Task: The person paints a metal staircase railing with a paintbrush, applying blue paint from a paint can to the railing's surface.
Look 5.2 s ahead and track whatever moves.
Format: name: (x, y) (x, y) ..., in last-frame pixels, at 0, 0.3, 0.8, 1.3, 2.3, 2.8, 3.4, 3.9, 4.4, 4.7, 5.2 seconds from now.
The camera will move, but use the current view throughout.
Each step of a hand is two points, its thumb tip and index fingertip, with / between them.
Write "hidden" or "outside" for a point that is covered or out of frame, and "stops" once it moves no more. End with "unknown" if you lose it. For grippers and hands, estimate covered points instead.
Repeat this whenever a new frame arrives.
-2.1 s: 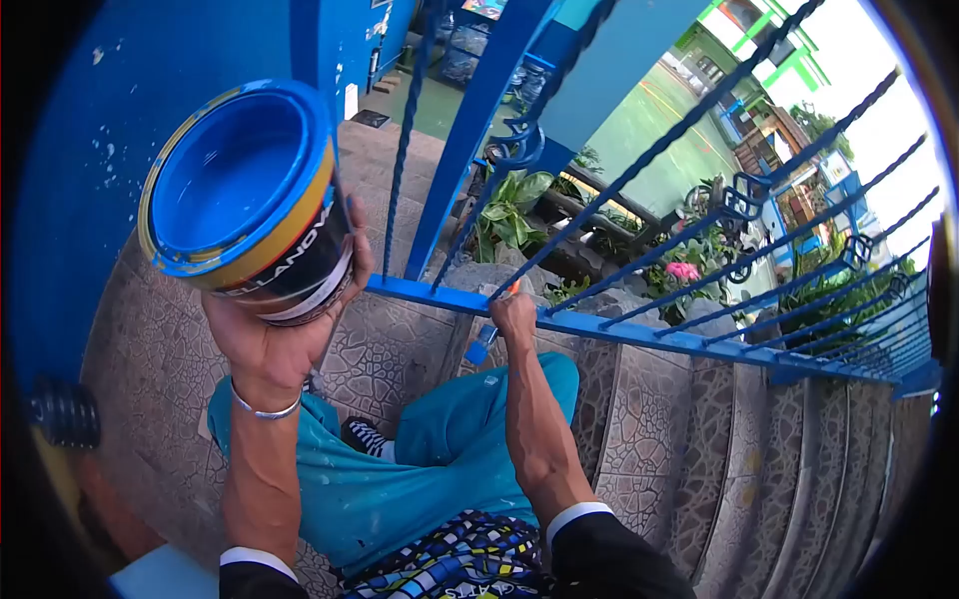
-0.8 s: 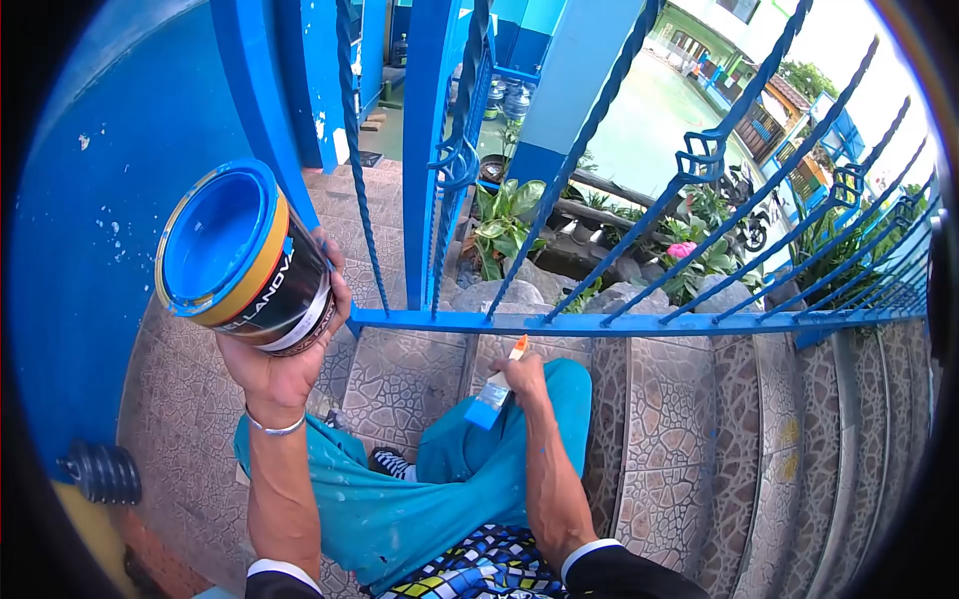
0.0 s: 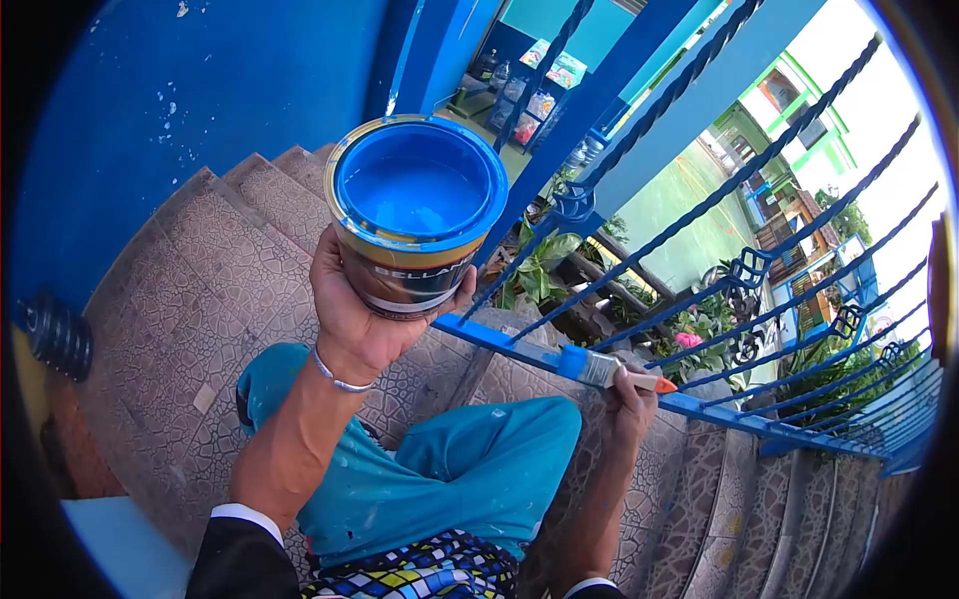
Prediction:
open can of blue paint: (412, 219) (379, 214) (276, 230) (287, 230) (354, 223) stops
paintbrush with orange-tipped handle: (614, 373) (596, 351) (564, 382) (552, 402) (548, 349) (550, 344) (544, 318) (539, 316) (552, 318) (549, 329) (535, 363)
left hand: (344, 216)/(420, 197) (313, 214)/(401, 197) (211, 241)/(327, 209) (228, 242)/(339, 209) (285, 228)/(372, 207) (267, 237)/(350, 211) (259, 237)/(341, 208) (262, 236)/(345, 208) (270, 238)/(337, 203) (275, 235)/(345, 201) (276, 233)/(349, 202)
right hand: (620, 373)/(623, 365) (591, 355)/(597, 340) (558, 372)/(562, 361) (547, 397)/(546, 365) (545, 344)/(555, 348) (546, 337)/(555, 339) (543, 312)/(548, 312) (537, 313)/(545, 314) (545, 319)/(556, 315) (546, 328)/(552, 326) (530, 357)/(536, 361)

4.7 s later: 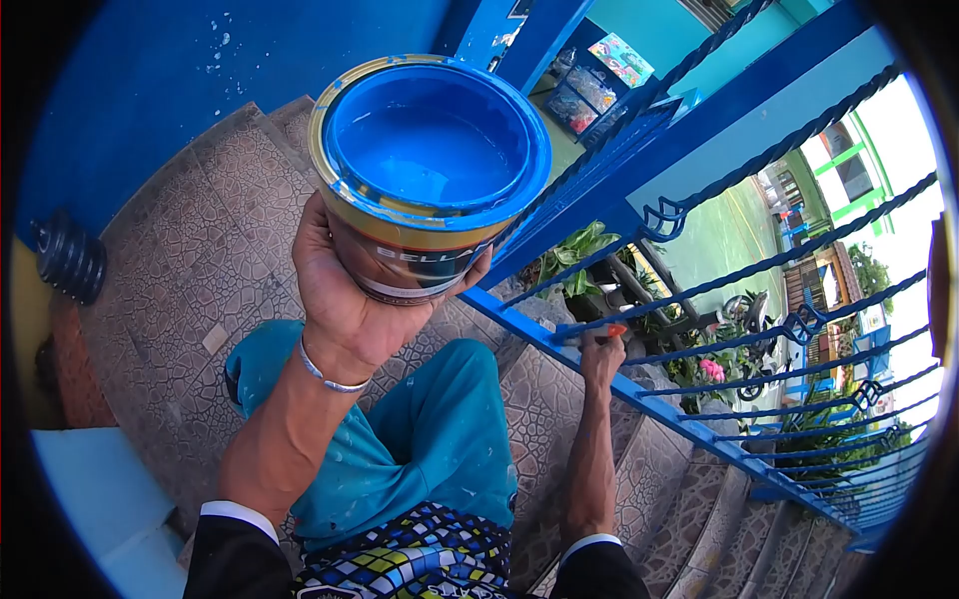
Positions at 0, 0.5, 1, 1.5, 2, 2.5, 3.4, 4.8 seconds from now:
open can of blue paint: (424, 180) (423, 185) (419, 186) (422, 188) (435, 182) (443, 176) (446, 179) (523, 271)
paintbrush with orange-tipped handle: (590, 332) (570, 365) (572, 366) (593, 371) (577, 370) (591, 368) (594, 377) (820, 214)
left hand: (328, 185)/(422, 159) (330, 183)/(427, 161) (332, 181)/(445, 175) (335, 179)/(447, 172) (328, 182)/(411, 147) (321, 180)/(421, 149) (323, 179)/(418, 148) (428, 232)/(513, 221)
right hand: (588, 331)/(594, 330) (566, 358)/(570, 363) (565, 360)/(568, 367) (588, 363)/(590, 371) (569, 374)/(570, 367) (584, 368)/(588, 360) (584, 381)/(592, 378) (832, 195)/(834, 153)

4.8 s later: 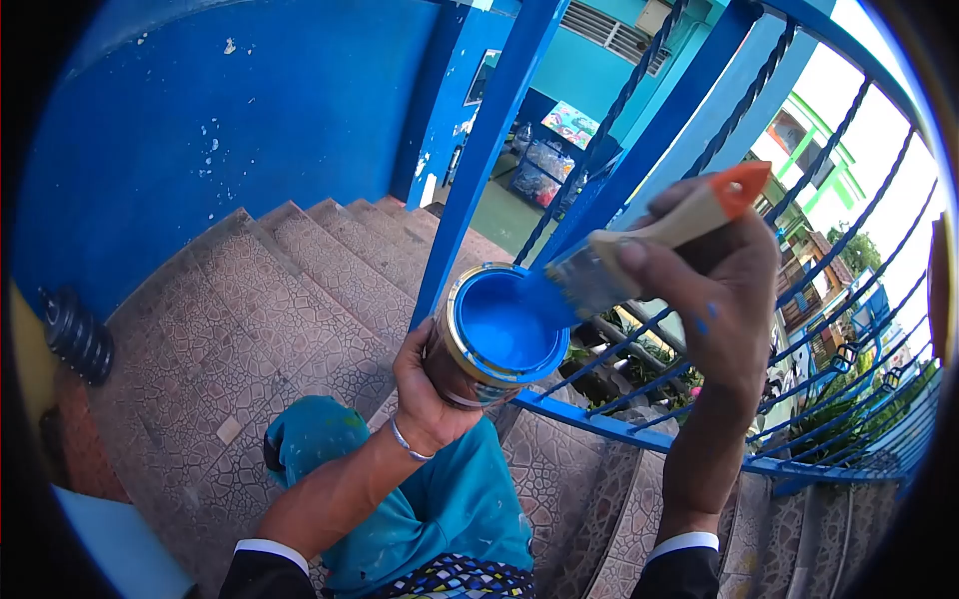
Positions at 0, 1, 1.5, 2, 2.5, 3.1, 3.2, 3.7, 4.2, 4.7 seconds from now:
open can of blue paint: (491, 337) (508, 348) (510, 348) (505, 345) (479, 319) (465, 305) stops
paintbrush with orange-tipped handle: (637, 250) (600, 281) (628, 288) (687, 331) (620, 424) (574, 396) (574, 394) (581, 393) (582, 401) (598, 409)
left hand: (419, 318)/(479, 302) (438, 323)/(496, 311) (439, 324)/(496, 311) (430, 323)/(492, 311) (392, 310)/(459, 295) (395, 300)/(437, 279) stops
right hand: (629, 239)/(654, 203) (591, 272)/(613, 257) (629, 268)/(648, 258) (724, 325)/(723, 316) (612, 423)/(621, 419) (576, 409)/(577, 400) (573, 411)/(575, 401) (576, 390)/(586, 388) (575, 397)/(585, 401) (592, 407)/(603, 404)

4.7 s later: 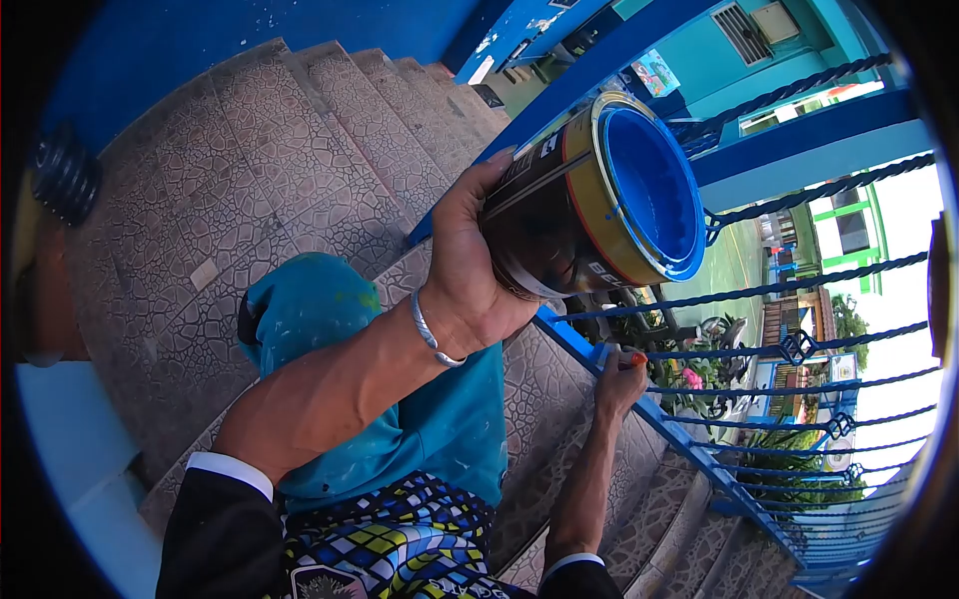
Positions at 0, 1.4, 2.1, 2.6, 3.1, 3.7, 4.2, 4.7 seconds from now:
open can of blue paint: (592, 199) (556, 176) (555, 184) (555, 184) (566, 185) (569, 182) stops
paintbrush with orange-tipped handle: (619, 358) (577, 343) (582, 381) (588, 384) (637, 389) (628, 390) (653, 369) (630, 341)
left hand: (496, 155)/(563, 152) (518, 149)/(590, 181) (516, 153)/(590, 192) (511, 153)/(582, 183) (482, 148)/(570, 167) (465, 146)/(554, 154) (456, 144)/(540, 154) (455, 144)/(534, 148)
right hand: (614, 353)/(625, 353) (565, 344)/(569, 341) (574, 384)/(576, 375) (581, 389)/(582, 381) (632, 383)/(636, 380) (631, 379)/(630, 379) (653, 360)/(653, 359) (636, 329)/(634, 329)

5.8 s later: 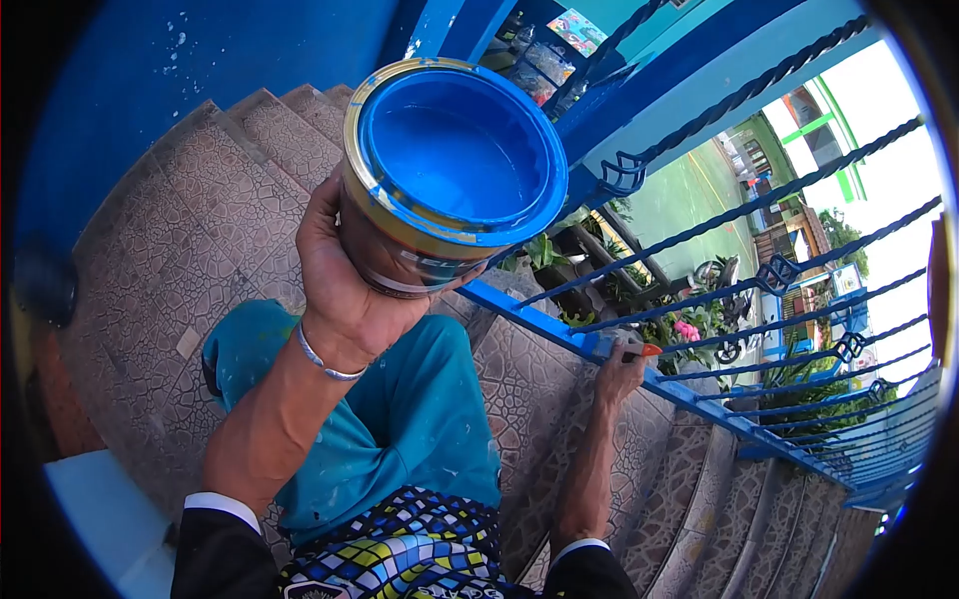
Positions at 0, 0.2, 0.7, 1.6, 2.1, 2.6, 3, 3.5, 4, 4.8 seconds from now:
open can of blue paint: (447, 178) (439, 185) (417, 171) (413, 172) (414, 174) (450, 170) (446, 167) (446, 170) (450, 170) (393, 165)
paintbrush with orange-tipped handle: (620, 349) (624, 357) (629, 357) (589, 354) (638, 356) (619, 351) (608, 348) (621, 342) (616, 343) (681, 388)
left hand: (321, 173)/(419, 156) (327, 173)/(426, 161) (358, 154)/(470, 158) (365, 157)/(463, 159) (351, 165)/(450, 164) (321, 171)/(414, 148) (342, 165)/(400, 135) (346, 169)/(401, 138) (331, 170)/(406, 143) (338, 157)/(453, 166)
right hand: (621, 341)/(628, 341) (625, 347)/(633, 349) (624, 359)/(631, 351) (586, 357)/(585, 346) (625, 357)/(638, 350) (609, 352)/(615, 344) (600, 348)/(604, 340) (618, 337)/(629, 340) (611, 343)/(615, 337) (680, 379)/(684, 378)

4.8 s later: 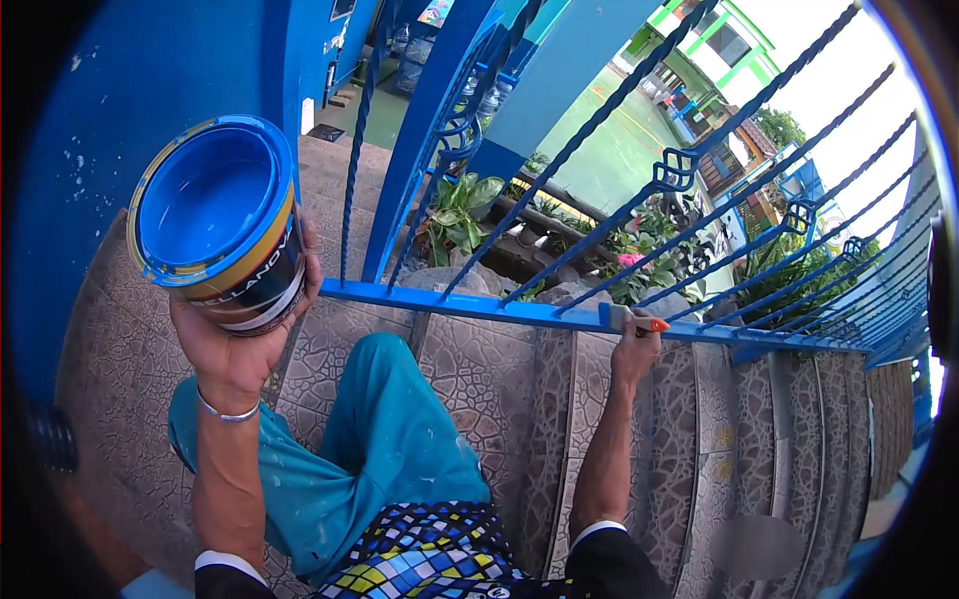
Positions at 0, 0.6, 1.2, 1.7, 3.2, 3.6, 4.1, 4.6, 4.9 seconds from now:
paintbrush with orange-tipped handle: (631, 320) (568, 269) (557, 271) (572, 282) (592, 332) (585, 339) (624, 308) (618, 301) (565, 344)
right hand: (626, 312)/(632, 309) (568, 261)/(566, 259) (555, 274)/(554, 267) (572, 270)/(573, 269) (595, 320)/(601, 322) (589, 330)/(594, 331) (620, 301)/(629, 304) (614, 301)/(617, 298) (561, 356)/(556, 343)

